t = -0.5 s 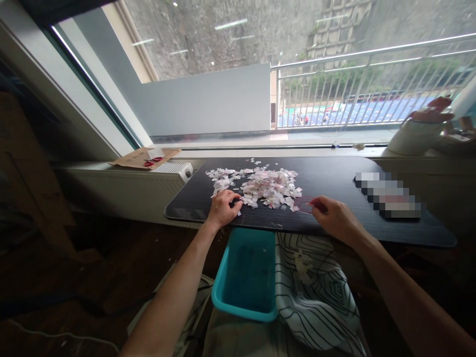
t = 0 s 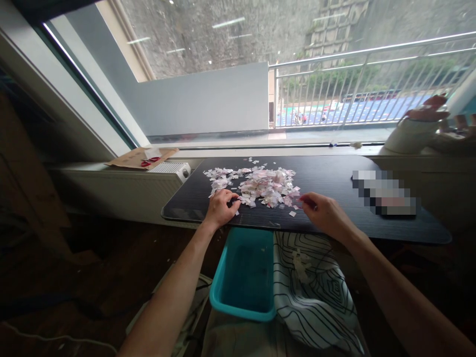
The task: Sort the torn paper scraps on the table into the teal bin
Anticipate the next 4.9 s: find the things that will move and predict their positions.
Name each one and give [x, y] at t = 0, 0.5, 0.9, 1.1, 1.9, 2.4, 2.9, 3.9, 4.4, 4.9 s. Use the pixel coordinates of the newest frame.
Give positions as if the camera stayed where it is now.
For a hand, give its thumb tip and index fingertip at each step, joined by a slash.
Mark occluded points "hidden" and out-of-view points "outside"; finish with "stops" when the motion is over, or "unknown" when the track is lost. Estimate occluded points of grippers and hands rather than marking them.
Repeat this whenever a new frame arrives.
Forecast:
pink transparent protractor: [294, 200] [285, 210] [282, 214] [287, 206] [274, 225] [265, 220] [306, 213] [315, 218] [300, 199] [310, 203]
white paper scrap: hidden hidden hidden [290, 213] [290, 213] [290, 213] [294, 214] [305, 229] hidden hidden
right hand: [305, 207]/[300, 204] [295, 215]/[290, 212] [296, 217]/[291, 214] [296, 212]/[292, 209] [288, 227]/[283, 225] [277, 226]/[272, 224] [319, 215]/[314, 212] [327, 225]/[323, 223] [310, 205]/[306, 202] [319, 206]/[314, 203]

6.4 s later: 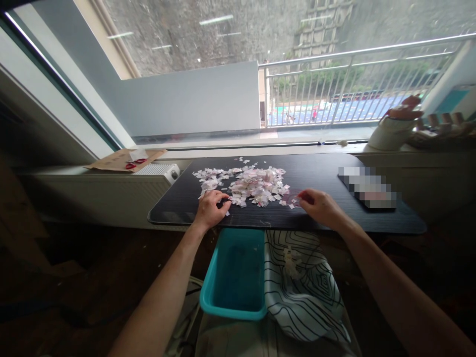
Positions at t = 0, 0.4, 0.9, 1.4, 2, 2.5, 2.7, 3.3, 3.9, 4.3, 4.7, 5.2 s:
pink transparent protractor: [292, 198] [302, 197] [301, 201] [304, 197] [305, 221] [301, 217] [294, 212] [301, 208] [303, 218] [302, 219] [302, 221] [292, 203]
white paper scrap: [292, 206] [292, 206] [294, 206] [293, 209] [293, 225] hidden hidden hidden hidden hidden hidden hidden
white paper scrap: [283, 203] [283, 203] [283, 203] [283, 203] [283, 203] [283, 203] [280, 212] [286, 219] [291, 222] [292, 228] hidden hidden
right hand: [302, 201]/[298, 200] [310, 202]/[307, 200] [313, 206]/[309, 205] [314, 203]/[309, 201] [315, 223]/[312, 223] [312, 220]/[308, 219] [305, 214]/[300, 212] [310, 211]/[306, 210] [313, 220]/[309, 221] [313, 221]/[310, 222] [312, 222]/[310, 223] [300, 203]/[296, 201]

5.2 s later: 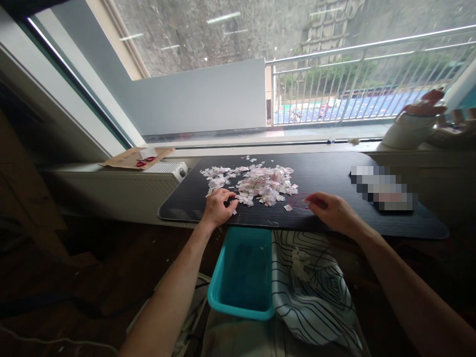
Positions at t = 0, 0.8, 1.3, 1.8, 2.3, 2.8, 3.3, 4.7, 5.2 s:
pink transparent protractor: [300, 202] [294, 196] [281, 203] [288, 209] [264, 221] [266, 223] [292, 204] [307, 217] [307, 218]
white paper scrap: hidden hidden hidden [288, 206] [288, 206] [288, 206] [288, 206] [296, 226] [296, 228]
right hand: [309, 203]/[304, 201] [304, 201]/[299, 198] [293, 205]/[288, 203] [299, 213]/[294, 211] [277, 225]/[273, 224] [278, 227]/[273, 226] [301, 211]/[297, 208] [319, 217]/[314, 215] [320, 220]/[315, 219]

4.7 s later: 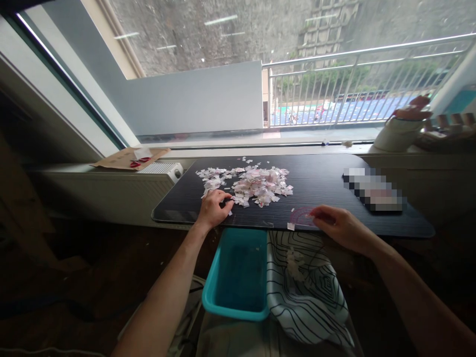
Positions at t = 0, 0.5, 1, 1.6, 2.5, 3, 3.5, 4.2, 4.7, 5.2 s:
pink transparent protractor: [301, 217] [301, 219] [301, 219] [297, 208] [298, 203] [288, 208] [301, 208] [301, 209] [306, 203] [304, 216]
right hand: [313, 217]/[309, 216] [313, 221]/[309, 219] [312, 221]/[309, 220] [307, 212]/[303, 211] [308, 207]/[304, 207] [304, 210]/[299, 209] [310, 211]/[306, 211] [312, 211]/[308, 210] [318, 210]/[314, 207] [317, 222]/[313, 220]

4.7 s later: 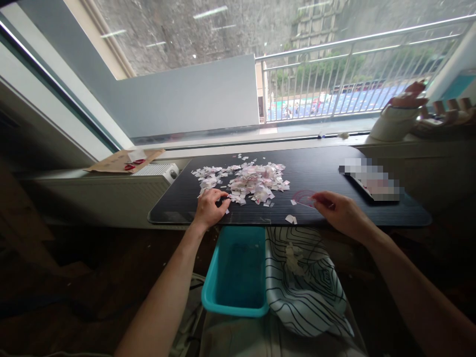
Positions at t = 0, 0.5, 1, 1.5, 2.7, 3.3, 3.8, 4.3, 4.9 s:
pink transparent protractor: [303, 198] [302, 211] [282, 201] [279, 204] [255, 221] [268, 210] [289, 215] [281, 192] [274, 201]
right hand: [316, 205]/[311, 202] [314, 217]/[311, 214] [291, 205]/[287, 203] [290, 209]/[285, 207] [269, 225]/[265, 224] [280, 213]/[276, 211] [302, 218]/[297, 218] [290, 197]/[287, 194] [282, 204]/[278, 202]

